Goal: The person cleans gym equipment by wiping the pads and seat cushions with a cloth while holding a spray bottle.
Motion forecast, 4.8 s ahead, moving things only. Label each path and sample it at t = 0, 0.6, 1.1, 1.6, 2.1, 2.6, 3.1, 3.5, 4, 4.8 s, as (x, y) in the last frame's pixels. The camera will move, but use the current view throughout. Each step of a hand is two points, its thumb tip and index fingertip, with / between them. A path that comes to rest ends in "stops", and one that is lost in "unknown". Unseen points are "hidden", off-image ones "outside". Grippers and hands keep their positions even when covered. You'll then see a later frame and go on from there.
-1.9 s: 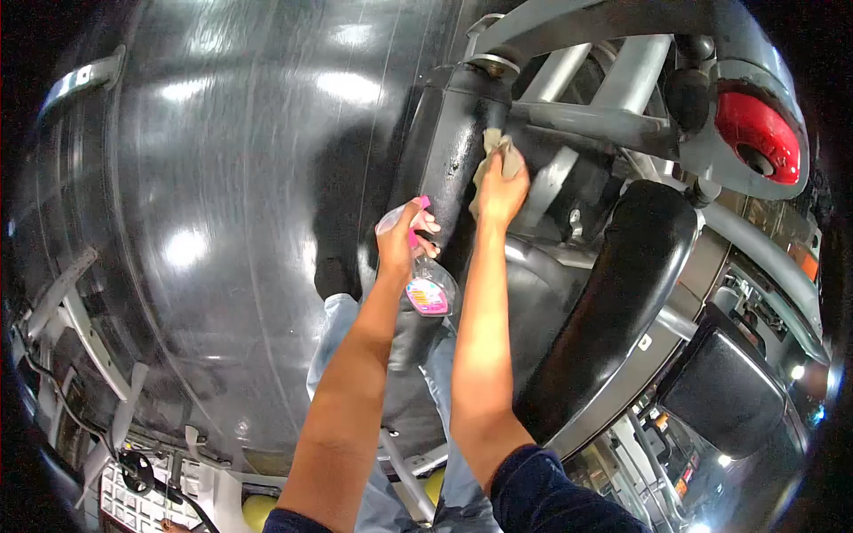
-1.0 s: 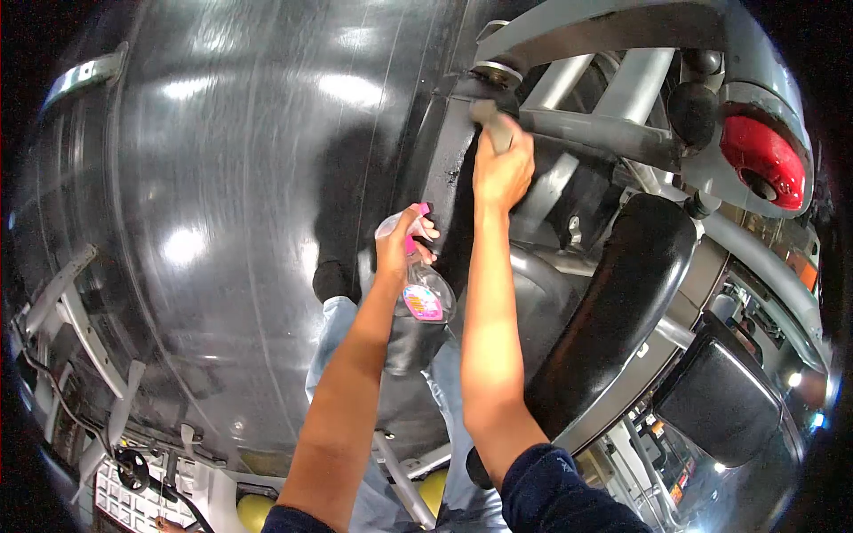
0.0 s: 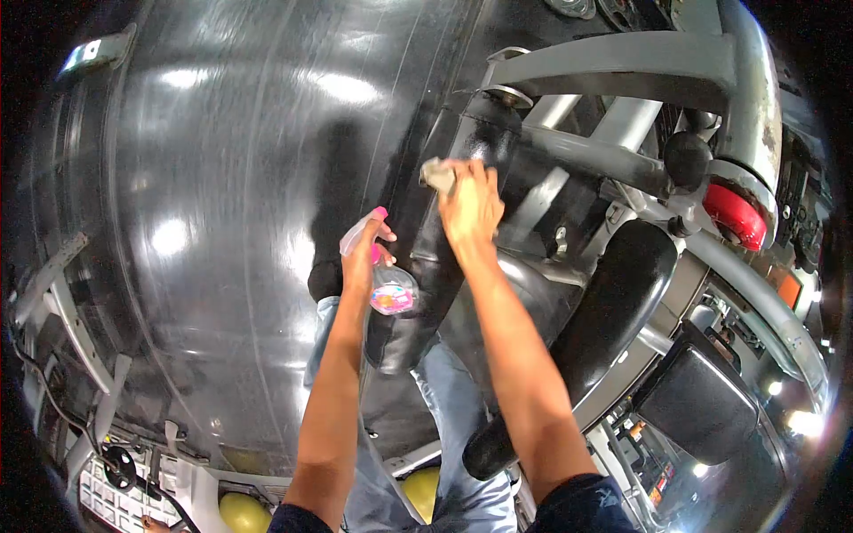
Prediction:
clear spray bottle with pink nozzle: (385, 273) (368, 232) (365, 241) (335, 265) (331, 275) (329, 292) (335, 272) (353, 268) (378, 275) (396, 294)
beige cleaning cloth: (441, 177) (428, 182) (441, 106) (429, 138) (434, 151) (419, 181) (427, 205) (435, 247) (456, 239) (492, 220)
left hand: (377, 214)/(386, 219) (390, 218)/(383, 222) (387, 226)/(381, 224) (355, 253)/(351, 249) (349, 259)/(346, 259) (344, 281)/(344, 277) (354, 255)/(353, 256) (372, 259)/(371, 255) (402, 270)/(396, 262) (424, 293)/(408, 279)
right hand: (447, 193)/(449, 168) (422, 181)/(421, 176) (440, 97)/(441, 94) (416, 144)/(417, 134) (415, 153)/(419, 147) (417, 181)/(419, 179) (434, 213)/(434, 195) (441, 258)/(446, 237) (451, 254)/(465, 235) (488, 214)/(499, 211)

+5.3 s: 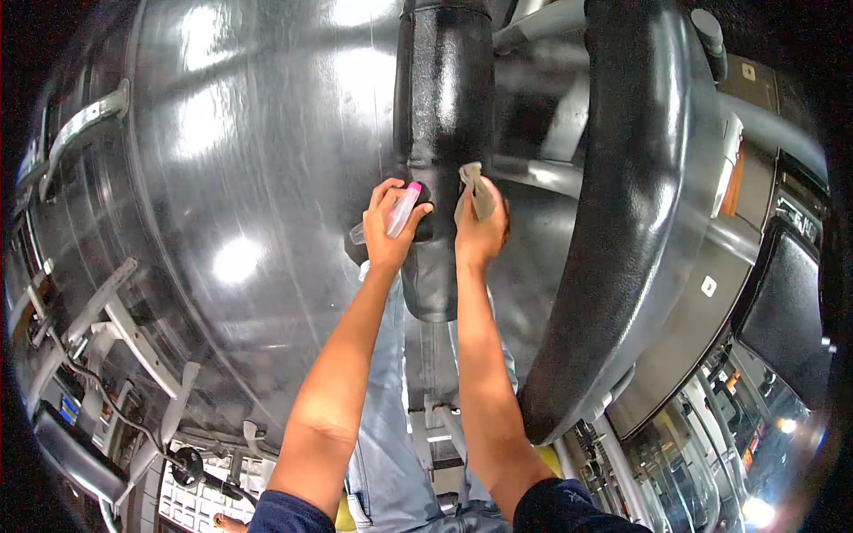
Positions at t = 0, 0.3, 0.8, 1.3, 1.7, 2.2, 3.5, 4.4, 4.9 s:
clear spray bottle with pink nozzle: (397, 216) (397, 216) (369, 231) (335, 255) (332, 252) (326, 258) (306, 275) (302, 290) (317, 302)
beige cleaning cloth: (473, 193) (470, 166) (438, 159) (420, 182) (406, 199) (411, 173) (405, 261) (393, 235) (417, 236)
left hand: (431, 206)/(412, 196) (429, 206)/(410, 196) (396, 220)/(385, 213) (355, 242)/(350, 243) (347, 238)/(345, 236) (341, 246)/(338, 243) (324, 264)/(323, 266) (313, 275)/(316, 280) (330, 287)/(331, 290)
right hand: (468, 192)/(482, 179) (461, 167)/(475, 155) (439, 168)/(443, 148) (436, 198)/(423, 171) (415, 202)/(400, 185) (385, 179)/(387, 177) (417, 262)/(405, 250) (405, 237)/(389, 224) (434, 248)/(421, 230)

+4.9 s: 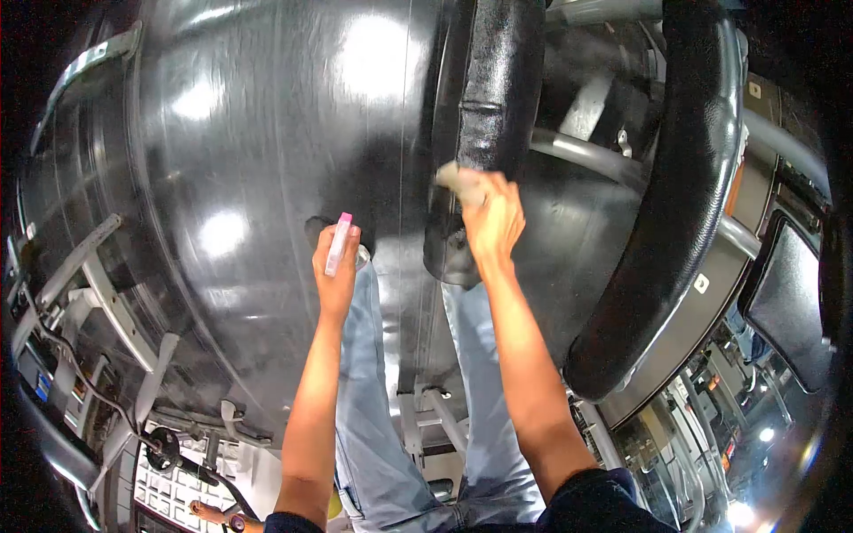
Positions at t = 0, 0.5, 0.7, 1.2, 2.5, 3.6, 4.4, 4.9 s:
clear spray bottle with pink nozzle: (339, 248) (382, 256) (395, 256) (417, 240) (383, 284) (366, 303) (357, 317) (385, 316)
beige cleaning cloth: (460, 183) (472, 220) (505, 175) (503, 196) (463, 252) (454, 248) (437, 279) (452, 258)
left hand: (356, 231)/(355, 236) (405, 241)/(399, 241) (420, 246)/(413, 245) (443, 228)/(435, 228) (401, 284)/(399, 275) (387, 299)/(384, 294) (376, 313)/(373, 309) (403, 313)/(401, 308)
right hand: (475, 198)/(466, 176) (476, 231)/(477, 209) (499, 186)/(513, 166) (498, 203)/(513, 186) (478, 268)/(470, 241) (409, 254)/(412, 250) (446, 280)/(437, 275) (465, 265)/(456, 250)

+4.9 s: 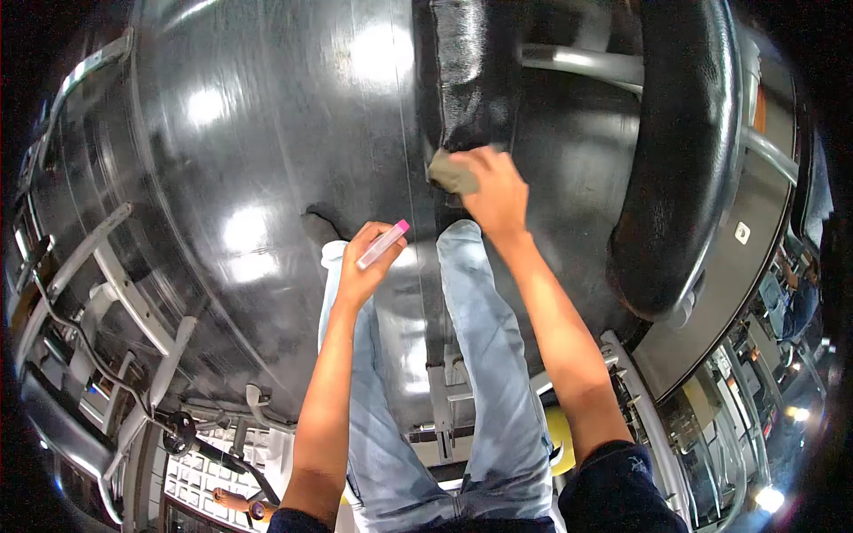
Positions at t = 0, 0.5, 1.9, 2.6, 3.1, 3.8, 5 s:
clear spray bottle with pink nozzle: (380, 248) (401, 225) (379, 237) (375, 245) (362, 370) hidden hidden
beige cleaning cloth: (453, 173) (489, 197) (453, 230) (433, 230) (787, 114) hidden hidden
left hand: (400, 242)/(399, 237) (422, 223)/(422, 217) (399, 231)/(400, 226) (401, 231)/(402, 224) (476, 314)/(463, 313) unknown
right hand: (471, 182)/(456, 161) (486, 212)/(497, 188) (447, 221)/(455, 219) (430, 242)/(435, 222) unknown

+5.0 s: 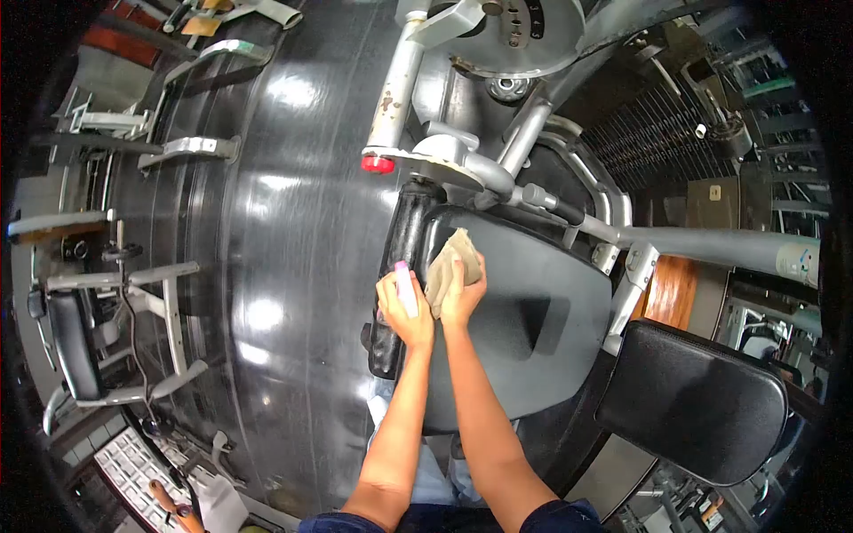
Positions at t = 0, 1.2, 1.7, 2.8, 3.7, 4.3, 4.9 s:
clear spray bottle with pink nozzle: (404, 292) (399, 294) (399, 294) (400, 294) (386, 344) (388, 361) (388, 359)
beige cleaning cloth: (452, 269) (448, 213) (438, 249) (449, 231) (447, 289) (419, 263) (437, 221)
left hand: (414, 276)/(404, 274) (421, 274)/(408, 270) (424, 274)/(409, 269) (423, 272)/(410, 268) (401, 324)/(391, 321) (406, 342)/(393, 340) (407, 342)/(394, 340)
right hand: (457, 256)/(464, 248) (452, 219)/(445, 203) (453, 259)/(435, 242) (455, 238)/(448, 218) (454, 291)/(439, 279) (424, 259)/(421, 255) (398, 253)/(403, 244)

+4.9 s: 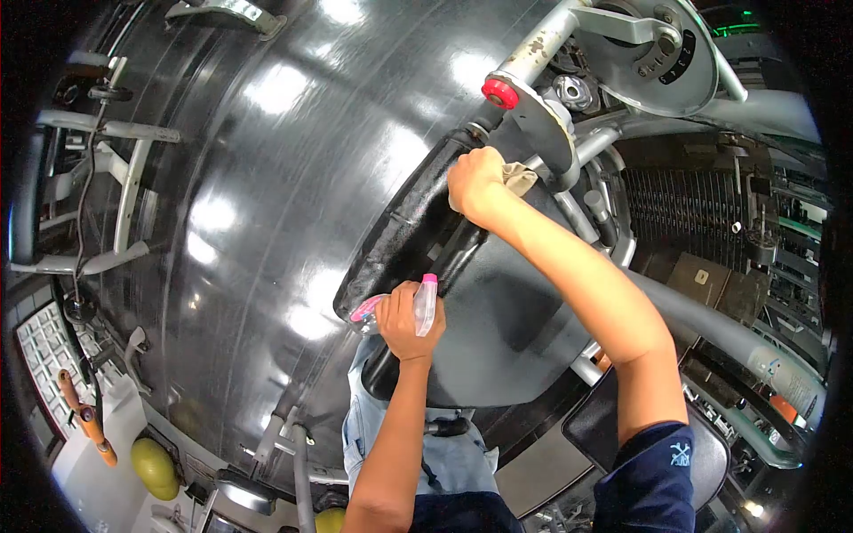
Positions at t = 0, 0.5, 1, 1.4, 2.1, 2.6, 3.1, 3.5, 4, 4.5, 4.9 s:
clear spray bottle with pink nozzle: (403, 306) (400, 309) (401, 307) (400, 307) (405, 308) (378, 352) (368, 357) stops
beige cleaning cloth: (513, 180) (488, 224) (482, 258) (475, 297) (514, 270) (479, 305) (461, 314) (422, 335) (401, 298) stops
left hand: (432, 294)/(420, 287) (429, 295)/(416, 287) (430, 293)/(418, 284) (432, 292)/(420, 283) (430, 290)/(424, 286) (404, 338)/(397, 329) (383, 346)/(374, 336) (380, 341)/(366, 332) stops
right hand: (457, 193)/(462, 187) (478, 231)/(473, 223) (497, 277)/(482, 247) (484, 308)/(474, 283) (516, 277)/(515, 260) (485, 315)/(483, 296) (473, 324)/(457, 304) (425, 333)/(416, 321) (401, 310)/(403, 288) (390, 321)/(392, 295) (401, 312)/(408, 288)

